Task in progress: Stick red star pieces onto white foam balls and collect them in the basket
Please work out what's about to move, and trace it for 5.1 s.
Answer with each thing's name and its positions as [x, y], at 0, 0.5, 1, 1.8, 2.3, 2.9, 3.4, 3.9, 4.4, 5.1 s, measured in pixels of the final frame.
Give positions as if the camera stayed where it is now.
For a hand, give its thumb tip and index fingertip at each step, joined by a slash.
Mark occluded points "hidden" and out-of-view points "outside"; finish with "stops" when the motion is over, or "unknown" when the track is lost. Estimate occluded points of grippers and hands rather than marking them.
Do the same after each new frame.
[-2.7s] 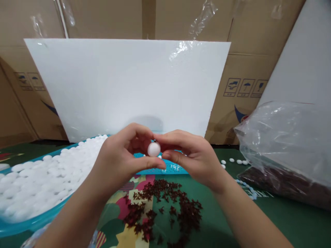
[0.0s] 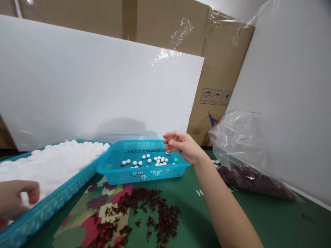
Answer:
red star piece: [167, 147] [156, 161] [157, 169] [130, 169] [137, 172] [136, 184] [138, 184] [139, 182] hidden hidden
white foam ball: hidden hidden hidden [119, 168] [124, 173] [122, 184] [128, 182] [130, 181] [133, 179] [138, 179]
right hand: [165, 144]/[165, 139] [159, 166]/[159, 158] [159, 168]/[163, 164] [136, 177]/[136, 172] [139, 180]/[137, 177] unknown

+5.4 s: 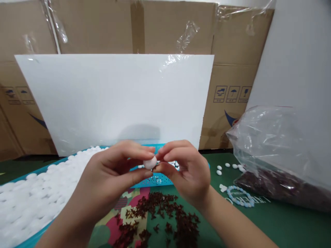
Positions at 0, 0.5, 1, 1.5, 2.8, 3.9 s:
white foam ball: [150, 162] [150, 161] [155, 171] [146, 161] [146, 167] [147, 178]
left hand: [150, 169]/[155, 161] [145, 172]/[142, 152] [152, 175]/[155, 176] [148, 170]/[137, 158] [145, 176]/[149, 172] [145, 186]/[151, 180]
right hand: [159, 164]/[163, 169] [151, 170]/[148, 160] [164, 172]/[150, 172] [154, 174]/[156, 151] [150, 169]/[155, 155] unknown

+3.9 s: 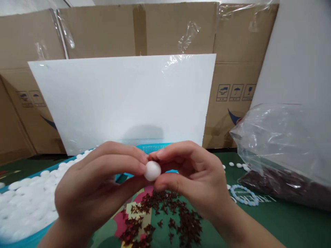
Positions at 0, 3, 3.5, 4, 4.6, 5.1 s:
white foam ball: hidden hidden hidden [26, 189] [33, 193] hidden
white foam ball: hidden hidden hidden [47, 184] [59, 182] [108, 176]
left hand: [150, 178]/[156, 172] [44, 184]/[39, 188] [39, 186]/[31, 193] [46, 185]/[45, 179] [53, 190]/[51, 180] [66, 187]/[68, 174]

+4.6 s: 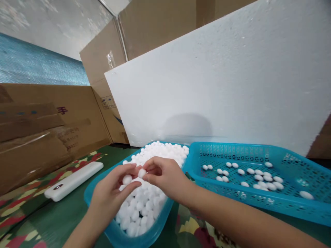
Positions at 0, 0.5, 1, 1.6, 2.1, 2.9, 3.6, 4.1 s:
white foam ball: [142, 173] [205, 186] outside [267, 227] [259, 235] [266, 232] [252, 221] [273, 246]
left hand: [139, 179]/[135, 168] [144, 175]/[140, 162] [217, 236]/[212, 210] [226, 211]/[214, 177] [262, 243]/outside [240, 225]/[253, 223] [237, 227]/[239, 211] outside/[254, 240]
right hand: [142, 176]/[141, 172] [211, 189]/[202, 191] unknown

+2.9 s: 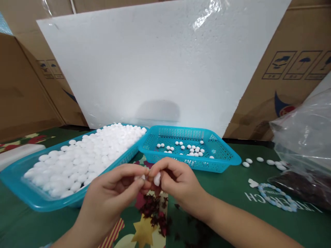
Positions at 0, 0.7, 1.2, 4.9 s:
white foam ball: [155, 179] [146, 174] [148, 184] hidden
left hand: [143, 179]/[148, 175] [141, 180]/[140, 169] [143, 191]/[136, 182] unknown
right hand: [156, 177]/[151, 179] [152, 180]/[143, 168] [149, 200]/[153, 179] unknown

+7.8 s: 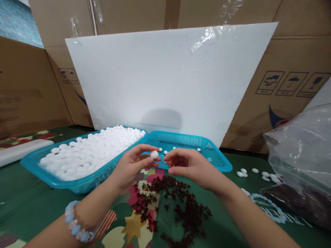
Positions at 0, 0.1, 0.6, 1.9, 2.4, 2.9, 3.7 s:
white foam ball: [154, 155] [155, 156] [151, 155] [157, 162] [157, 168] [159, 175] [160, 179]
red star piece: [166, 176] [166, 175] [164, 171] [164, 168] [164, 172] [166, 177] hidden
left hand: [157, 155]/[156, 150] [158, 158]/[157, 150] [152, 153]/[153, 150] [158, 163]/[161, 156] [160, 169]/[156, 162] [164, 183]/[154, 176] [167, 184]/[161, 190]
right hand: [167, 171]/[164, 165] [168, 170]/[164, 164] [164, 171]/[165, 170] [166, 170]/[158, 166] [165, 172]/[161, 174] [169, 174]/[169, 184] [167, 171]/[170, 187]

